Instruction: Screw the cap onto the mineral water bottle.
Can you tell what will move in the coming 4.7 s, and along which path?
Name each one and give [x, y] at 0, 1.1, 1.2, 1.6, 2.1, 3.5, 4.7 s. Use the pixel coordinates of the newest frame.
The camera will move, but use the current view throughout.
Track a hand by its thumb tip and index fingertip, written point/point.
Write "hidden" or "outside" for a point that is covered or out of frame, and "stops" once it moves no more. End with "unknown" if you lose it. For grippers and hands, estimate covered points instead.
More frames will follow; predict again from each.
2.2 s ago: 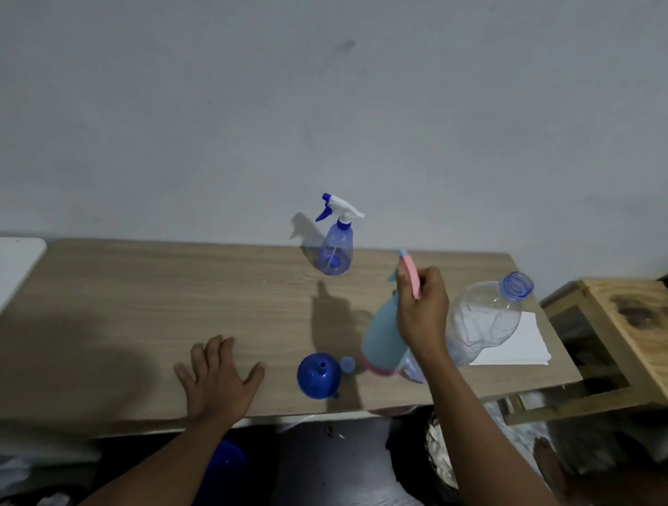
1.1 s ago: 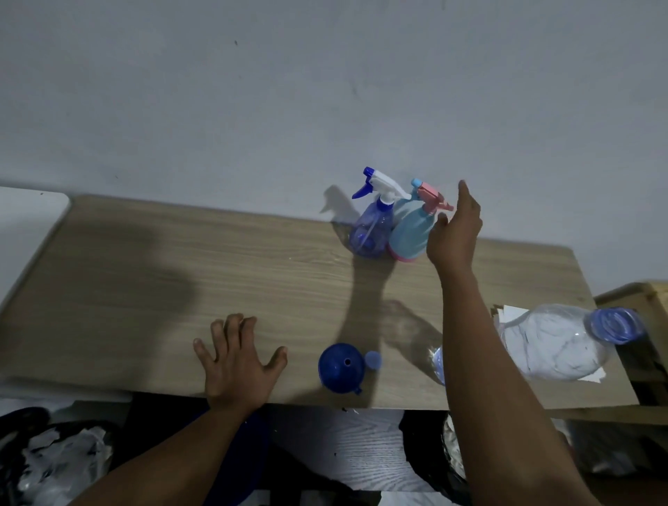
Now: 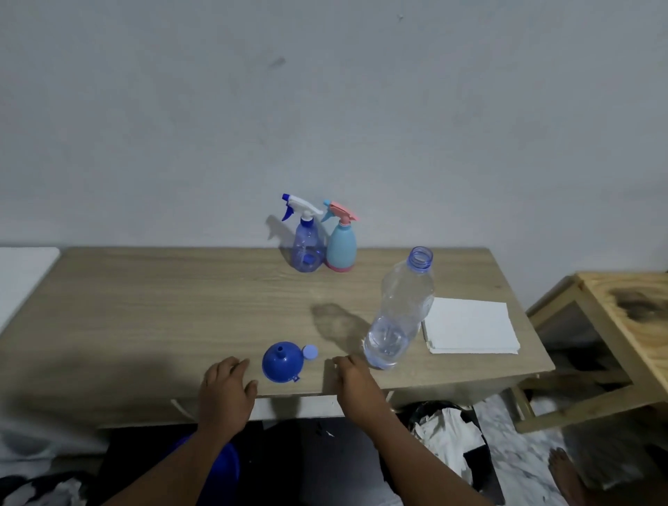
small blue bottle cap: [310, 353] [411, 382] [436, 358] [436, 250] [414, 258] stops
clear plastic mineral water bottle: [401, 309] [401, 309] [401, 309] [411, 314] [411, 317] [418, 319] [419, 316]
left hand: [252, 393]/[243, 372] [347, 390]/[330, 377] [365, 373]/[347, 359] [419, 325]/[383, 283] [411, 321]/[379, 282] [412, 324]/[392, 282] [404, 335]/[388, 301]
right hand: [348, 384]/[333, 365] [415, 386]/[403, 376] [440, 363]/[429, 351] [447, 261]/[437, 243] [423, 262]/[417, 253] [420, 268]/[409, 252] [433, 306]/[435, 269]

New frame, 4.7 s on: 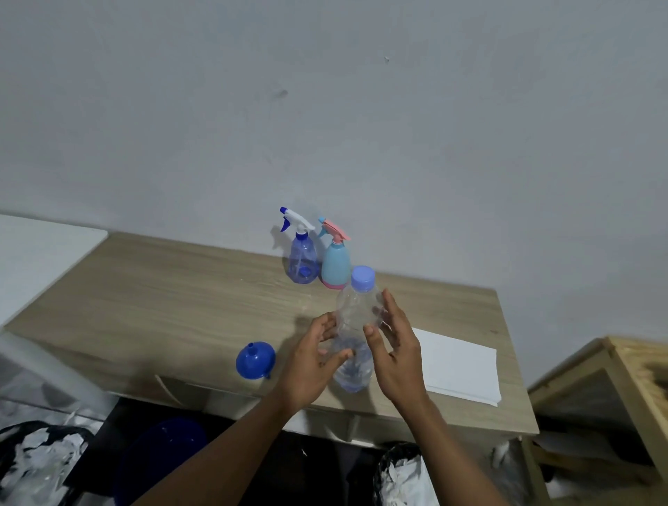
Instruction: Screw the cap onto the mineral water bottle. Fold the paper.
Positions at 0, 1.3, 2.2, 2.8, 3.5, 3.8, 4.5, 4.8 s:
small blue bottle cap: [362, 276] [402, 266] [434, 191] stops
clear plastic mineral water bottle: [357, 332] [379, 319] [421, 240] [415, 243] stops
dark blue funnel: [256, 360] [278, 335] [370, 283] [364, 280] stops
white paper sheet: [455, 366] [455, 366] [455, 366] [455, 366] [447, 363] [448, 362] [457, 333] [407, 326]
left hand: [349, 352]/[338, 314] [281, 347]/[276, 321] [368, 289]/[363, 274] [401, 319]/[393, 307] [411, 333]/[409, 325] [411, 332]/[410, 330] [402, 319]/[413, 318] [368, 321]/[373, 310]
right hand: [366, 323]/[384, 290] [341, 349]/[374, 327] [399, 270]/[424, 251] [451, 314]/[476, 290] [473, 362]/[488, 339] [472, 361]/[484, 345] [500, 330]/[504, 332] [443, 329]/[447, 310]

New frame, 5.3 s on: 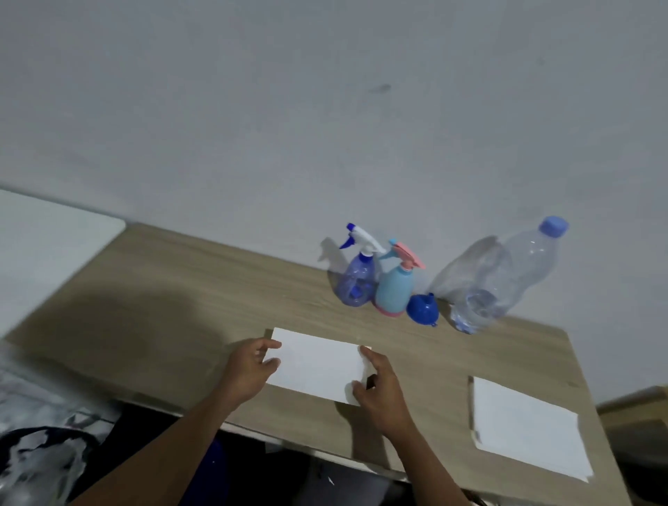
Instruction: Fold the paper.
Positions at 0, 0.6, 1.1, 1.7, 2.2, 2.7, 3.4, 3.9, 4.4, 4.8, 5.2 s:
white paper sheet: [316, 366] [239, 297] [238, 297] [297, 313] [399, 359] [423, 423] [324, 420] [303, 360] [307, 318] [308, 330] [313, 368]
left hand: [276, 362]/[280, 346] [214, 308]/[204, 291] [228, 307]/[218, 289] [286, 326]/[277, 300] [383, 368]/[377, 338] [407, 442]/[398, 396] [300, 453]/[296, 413] [284, 387]/[283, 344] [293, 337]/[292, 308] [284, 337]/[290, 321] [287, 367]/[292, 357]
right hand: [356, 387]/[359, 348] [278, 301]/[289, 280] [243, 303]/[254, 282] [301, 323]/[311, 299] [404, 373]/[412, 347] [425, 446]/[436, 413] [331, 446]/[340, 406] [307, 377]/[320, 348] [315, 331]/[324, 311] [332, 347]/[330, 334] [343, 387]/[335, 380]

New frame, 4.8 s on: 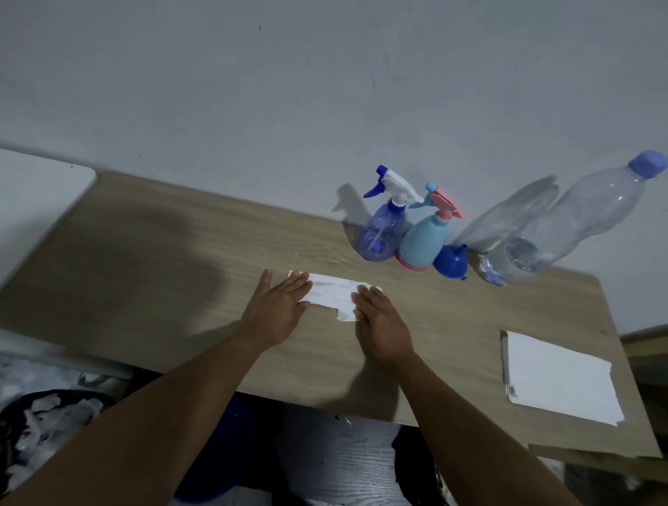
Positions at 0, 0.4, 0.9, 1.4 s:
white paper sheet: [332, 293] [341, 333] [441, 466] outside
left hand: [305, 301]/[309, 282] [312, 333]/[316, 322] [424, 459]/[417, 452] outside/[513, 497]
right hand: [360, 310]/[355, 295] [375, 352]/[365, 344] [487, 472]/[471, 466] outside

